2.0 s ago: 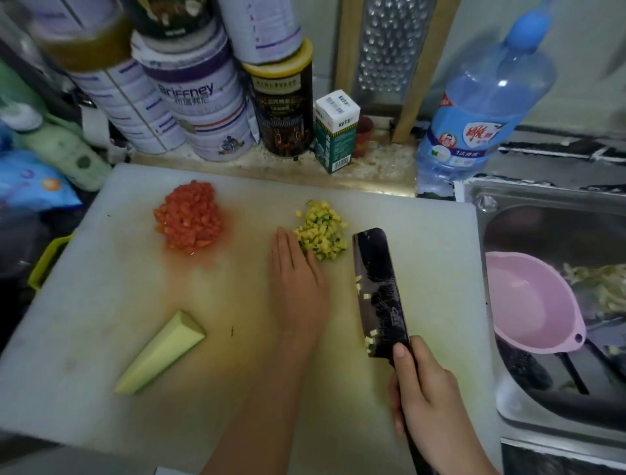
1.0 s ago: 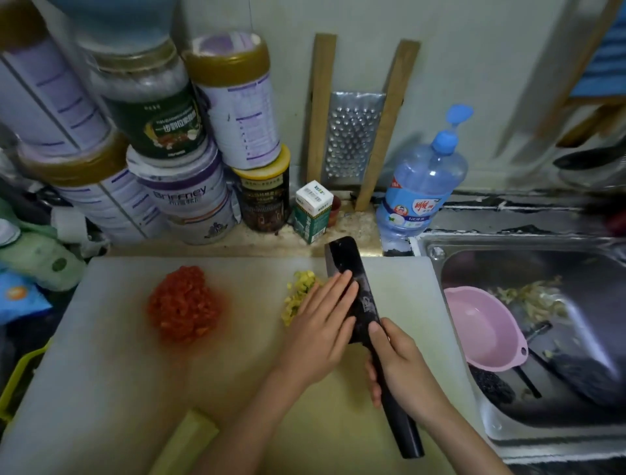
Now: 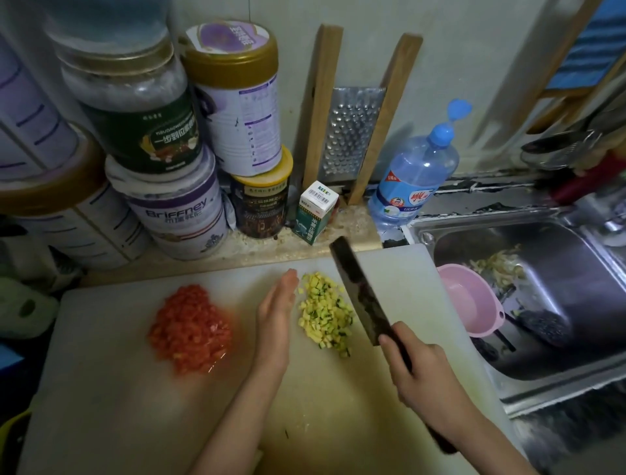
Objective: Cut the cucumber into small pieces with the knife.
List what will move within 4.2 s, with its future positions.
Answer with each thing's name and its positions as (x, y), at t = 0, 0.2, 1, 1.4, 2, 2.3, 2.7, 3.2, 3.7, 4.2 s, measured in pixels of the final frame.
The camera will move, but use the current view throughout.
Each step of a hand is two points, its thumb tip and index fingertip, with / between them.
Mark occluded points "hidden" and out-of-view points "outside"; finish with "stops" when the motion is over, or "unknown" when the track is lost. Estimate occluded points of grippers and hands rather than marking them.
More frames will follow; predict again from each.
black kitchen knife: (377, 318) (354, 330) (387, 319) (380, 317) (386, 314) (387, 311) (384, 320) (390, 360) (391, 311) (373, 313)
pile of diced cucumber: (325, 311) (327, 313) (336, 305) (317, 295) (312, 301) (310, 303) (310, 303) (310, 303) (310, 303) (314, 302)
left hand: (287, 277)/(294, 268) (250, 281)/(259, 271) (360, 286)/(349, 281) (367, 294)/(354, 284) (370, 285)/(359, 278) (331, 290)/(320, 284) (340, 299)/(340, 298) (288, 415)/(283, 388) outside/(292, 454) (301, 427)/(302, 390)
right hand: (381, 335)/(394, 352) (378, 367)/(394, 360) (402, 331)/(410, 313) (399, 325)/(402, 300) (407, 324)/(413, 300) (420, 312)/(422, 295) (412, 325)/(420, 304) (420, 368)/(435, 354) (415, 330)/(436, 329) (384, 328)/(408, 338)

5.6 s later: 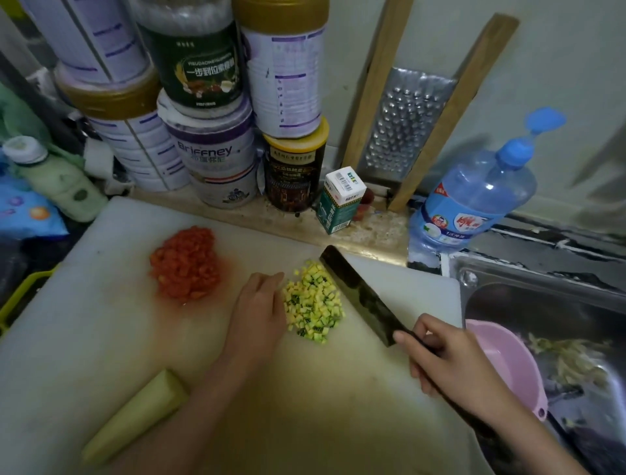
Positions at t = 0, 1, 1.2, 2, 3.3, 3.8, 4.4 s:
black kitchen knife: (379, 315) (360, 321) (366, 325) (259, 382) (212, 406) (210, 411) (212, 394)
long peeled cucumber piece: (135, 416) (135, 416) (135, 416) (140, 416) (182, 399) stops
left hand: (276, 293)/(280, 270) (326, 313)/(316, 303) (332, 301)/(320, 290) (156, 413)/(156, 383) (203, 387)/(205, 368) (204, 389)/(202, 379) (201, 387)/(201, 377)
right hand: (394, 335)/(422, 352) (385, 356)/(405, 336) (393, 366)/(415, 340) (286, 414)/(265, 394) (227, 462)/(221, 414) (218, 468)/(230, 422) (217, 433)/(229, 437)

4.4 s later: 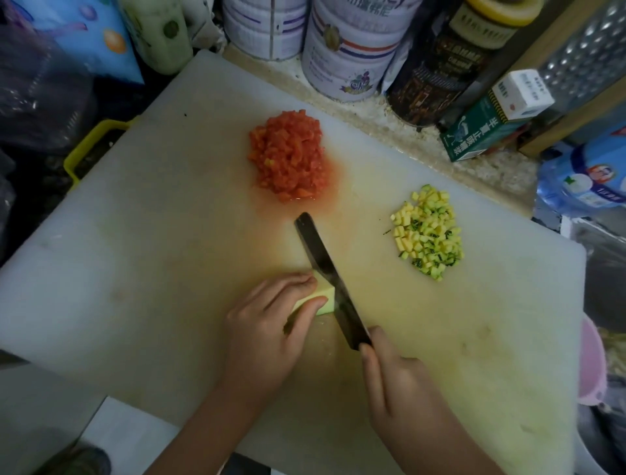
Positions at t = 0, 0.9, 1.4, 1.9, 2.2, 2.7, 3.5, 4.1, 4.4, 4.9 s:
black kitchen knife: (342, 304) (400, 319) (384, 322) (366, 306) (377, 287) (384, 311) (363, 313) (393, 305) (389, 315) (380, 321)
long peeled cucumber piece: (298, 303) (331, 321) (328, 321) (322, 314) (324, 313) (325, 316) (322, 313) (321, 317) stops
left hand: (313, 294)/(311, 284) (338, 304)/(333, 288) (338, 303)/(327, 297) (334, 303)/(329, 299) (334, 303)/(327, 296) (331, 306)/(327, 295) (329, 305)/(326, 307) (328, 304)/(326, 298) (327, 305)/(326, 299) (327, 305)/(326, 309)
right hand: (356, 347)/(359, 354) (444, 373)/(415, 373) (410, 380)/(391, 364) (394, 365)/(386, 350) (407, 330)/(393, 335) (453, 399)/(405, 355) (380, 351)/(384, 364) (435, 357)/(425, 376) (430, 370)/(420, 383) (436, 395)/(409, 377)

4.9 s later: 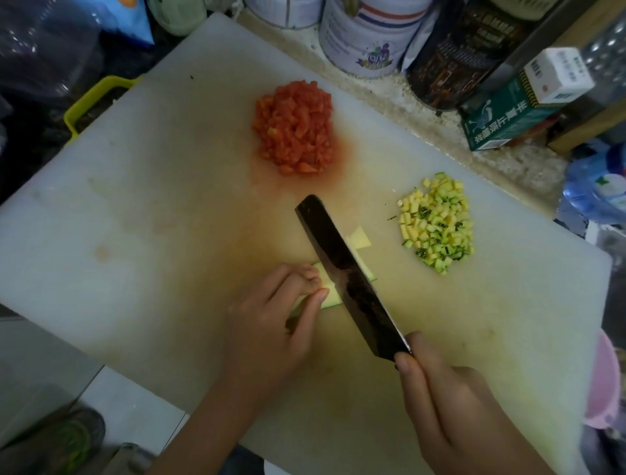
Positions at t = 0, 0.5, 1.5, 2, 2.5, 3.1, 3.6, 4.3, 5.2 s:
black kitchen knife: (365, 302) (346, 299) (372, 297) (344, 296) (340, 270) (370, 305) (395, 352) (407, 365) (491, 326)
long peeled cucumber piece: (305, 295) (302, 300) (292, 296) (295, 297) (296, 301) (227, 265) (216, 257) stops
stack of cucumber slices: hidden hidden hidden hidden hidden (307, 271) (329, 314) (361, 310) (469, 315)
thin cucumber slice: hidden hidden hidden hidden hidden (358, 269) (382, 303) (392, 315) hidden
left hand: (316, 285)/(314, 289) (313, 282)/(311, 292) (317, 292)/(313, 279) (314, 292)/(308, 292) (317, 311)/(307, 292) (238, 265)/(242, 238) (311, 337)/(327, 301) (402, 329)/(370, 277) (485, 342)/(446, 275)
right hand: (415, 384)/(391, 365) (360, 341)/(359, 355) (407, 352)/(400, 370) (355, 340)/(363, 354) (364, 302)/(357, 304) (390, 364)/(405, 344) (420, 433)/(443, 406) (431, 431)/(455, 407) (508, 363)/(542, 345)

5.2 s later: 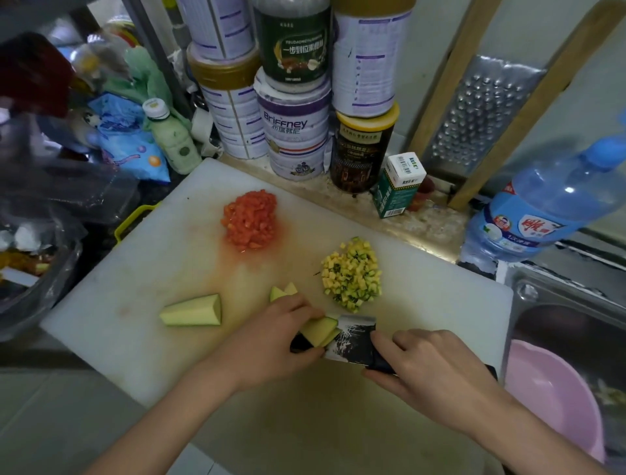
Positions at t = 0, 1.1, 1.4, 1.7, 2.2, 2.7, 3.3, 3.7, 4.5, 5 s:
black kitchen knife: (357, 343) (358, 361) (362, 342) (352, 325) (357, 334) (353, 348) (352, 358) (352, 371) (356, 361) (363, 348)
stack of cucumber slices: (320, 331) (255, 346) (268, 344) (274, 349) (274, 349) (270, 348) (276, 351) (275, 351) stops
cucumber slice: (278, 294) (278, 294) (278, 294) (277, 300) (272, 322) (275, 344) (280, 346) hidden hidden hidden
thin cucumber slice: hidden (346, 339) (352, 319) (346, 308) (354, 313) (348, 327) (344, 334) (329, 344) (269, 343) (274, 341)
left hand: (327, 348)/(330, 309) (266, 365)/(248, 343) (280, 359)/(263, 335) (280, 309)/(266, 277) (274, 329)/(277, 299) (273, 357)/(280, 326) (291, 355)/(274, 316) (333, 358)/(326, 326) (255, 365)/(256, 352) (276, 371)/(275, 353)
right hand: (369, 370)/(392, 355) (387, 385)/(395, 365) (386, 380)/(396, 354) (371, 369)/(385, 347) (375, 383)/(390, 360) (373, 401)/(390, 375) (375, 407)/(389, 377) (372, 412)/(386, 382) (383, 410)/(396, 382) (391, 392)/(402, 361)

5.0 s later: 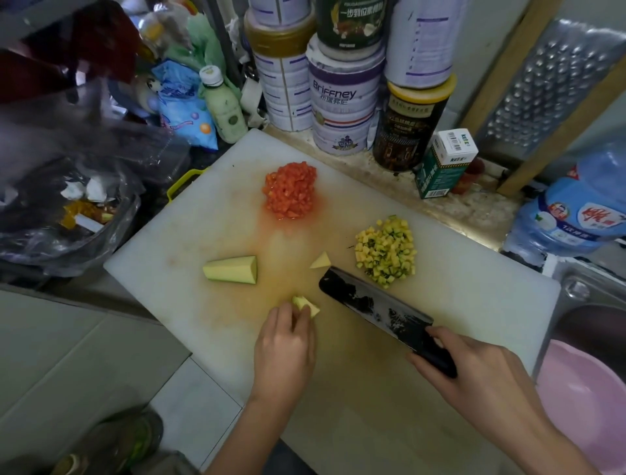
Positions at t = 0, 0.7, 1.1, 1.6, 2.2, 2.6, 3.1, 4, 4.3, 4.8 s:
black kitchen knife: (391, 319) (408, 301) (405, 300) (397, 311) (391, 318) (396, 327) (371, 345) (299, 354) (299, 356) (311, 354)
stack of cucumber slices: (304, 309) (308, 311) (308, 311) (308, 311) (308, 311) (308, 311) (302, 319) (297, 318) (291, 320) (298, 324)
left hand: (304, 332)/(303, 315) (327, 259)/(326, 249) (298, 266)/(308, 254) (295, 308)/(302, 303) (306, 306)/(303, 308) (300, 329)/(313, 274) (307, 333)/(316, 303) (296, 331)/(306, 318) (280, 345)/(313, 314) (292, 340)/(309, 325)
right hand: (415, 363)/(429, 337) (427, 351)/(439, 331) (421, 355)/(432, 334) (418, 363)/(428, 339) (412, 370)/(421, 347) (413, 384)/(424, 357) (365, 394)/(388, 390) (287, 386)/(282, 403) (286, 387)/(280, 402) (295, 386)/(287, 398)

